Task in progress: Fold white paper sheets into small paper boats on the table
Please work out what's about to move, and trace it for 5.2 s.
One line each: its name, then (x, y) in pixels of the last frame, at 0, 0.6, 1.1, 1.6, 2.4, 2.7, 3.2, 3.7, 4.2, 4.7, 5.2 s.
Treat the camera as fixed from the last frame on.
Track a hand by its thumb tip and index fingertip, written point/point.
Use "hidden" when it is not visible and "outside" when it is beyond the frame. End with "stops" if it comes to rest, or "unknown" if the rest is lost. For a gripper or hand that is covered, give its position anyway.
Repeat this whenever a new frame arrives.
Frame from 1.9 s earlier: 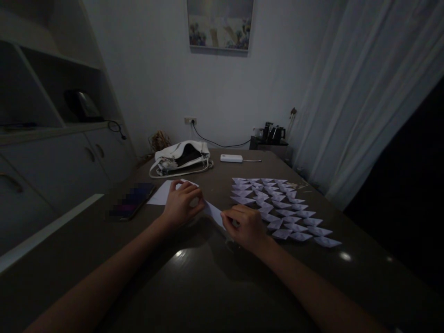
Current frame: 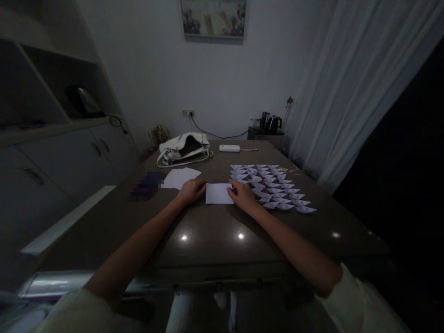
folded white paper sheet: (219, 193) (220, 194) (221, 195) (220, 195) (214, 196) (211, 195) (211, 194) (210, 194) (214, 198) (218, 198) (221, 199)
left hand: (206, 186)/(204, 190) (207, 185)/(205, 191) (209, 188)/(207, 189) (211, 190)/(206, 190) (212, 192)/(205, 191) (210, 190)/(206, 189) (208, 186)/(206, 189) (212, 186)/(211, 189) (219, 186)/(219, 190) (221, 192)/(223, 188) (220, 191)/(220, 193)
right hand: (229, 189)/(227, 188) (229, 189)/(228, 189) (229, 189)/(228, 190) (229, 189)/(228, 187) (224, 191)/(222, 185) (225, 189)/(219, 187) (223, 194)/(220, 184) (218, 197)/(212, 192) (220, 192)/(223, 199) (221, 190)/(223, 190) (223, 188)/(225, 188)

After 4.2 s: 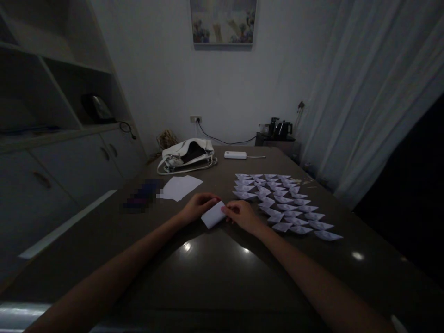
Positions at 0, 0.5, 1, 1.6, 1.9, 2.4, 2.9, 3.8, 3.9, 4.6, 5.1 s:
folded white paper sheet: (214, 215) (218, 214) (221, 216) (225, 214) (226, 215) (226, 214) (226, 215) (222, 214) (223, 214) (216, 222) (214, 224)
left hand: (219, 201)/(220, 204) (222, 208)/(224, 203) (220, 206)/(222, 208) (221, 207)/(221, 210) (221, 208)/(220, 210) (221, 208)/(220, 210) (221, 206)/(219, 212) (219, 203)/(216, 208) (219, 203)/(216, 208) (215, 210)/(211, 215) (212, 213)/(209, 217)
right hand: (221, 208)/(224, 216) (222, 205)/(225, 205) (224, 203)/(227, 202) (225, 202)/(225, 202) (225, 203)/(226, 207) (224, 203)/(226, 207) (224, 204)/(225, 207) (228, 200)/(229, 204) (228, 200)/(229, 204) (228, 208)/(225, 209) (227, 214)/(223, 214)

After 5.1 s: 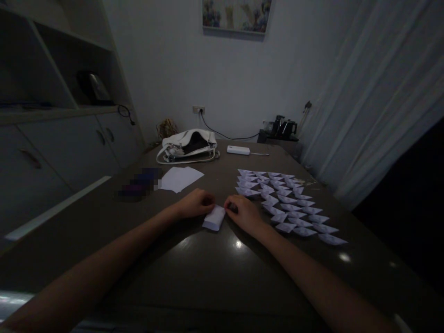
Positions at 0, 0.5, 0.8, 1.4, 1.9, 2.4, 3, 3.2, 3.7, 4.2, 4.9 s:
right hand: (229, 209)/(225, 209) (228, 210)/(225, 209) (227, 212)/(224, 208) (225, 216)/(223, 207) (223, 222)/(222, 205) (220, 228)/(222, 206) (231, 208)/(227, 206) (228, 212)/(226, 209) (224, 218)/(223, 212) (222, 229)/(221, 225) (224, 226)/(222, 227)

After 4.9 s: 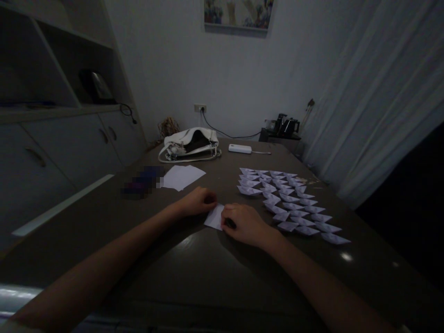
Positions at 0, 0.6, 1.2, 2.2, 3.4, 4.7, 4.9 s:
right hand: (226, 225)/(224, 225) (225, 226)/(224, 225) (228, 219)/(226, 220) (232, 202)/(230, 204) (225, 221)/(224, 226) (231, 205)/(229, 207) (230, 204)/(229, 205)

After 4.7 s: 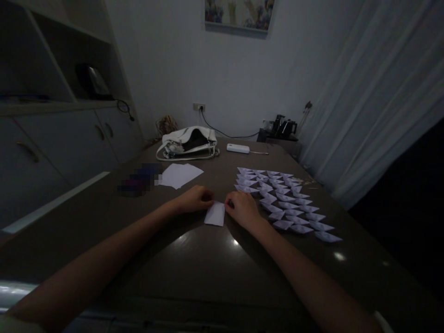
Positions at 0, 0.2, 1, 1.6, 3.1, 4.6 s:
left hand: (214, 203)/(210, 206) (214, 203)/(209, 207) (214, 203)/(210, 207) (214, 203)/(209, 206) (220, 211)/(221, 212) (222, 212)/(224, 209)
right hand: (228, 204)/(226, 205) (227, 203)/(226, 204) (226, 204)/(224, 202) (225, 217)/(223, 217) (229, 211)/(225, 212) (230, 213)/(226, 214)

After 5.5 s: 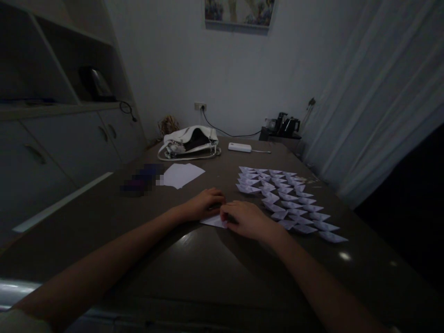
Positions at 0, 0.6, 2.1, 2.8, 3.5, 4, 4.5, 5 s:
folded white paper sheet: (216, 219) (215, 219) (221, 194) (220, 204) (227, 198) (228, 198) (229, 198) (232, 198)
left hand: (223, 210)/(225, 209) (224, 210)/(225, 211) (214, 203)/(219, 198) (223, 198)/(224, 187) (224, 194)/(222, 193) (219, 193)/(218, 190) (225, 194)/(222, 194) (224, 189)/(227, 195)
right hand: (228, 223)/(223, 221) (226, 226)/(223, 220) (225, 198)/(225, 202) (225, 208)/(221, 201) (231, 198)/(231, 190) (231, 197)/(231, 189) (232, 194)/(231, 190) (234, 194)/(228, 189)

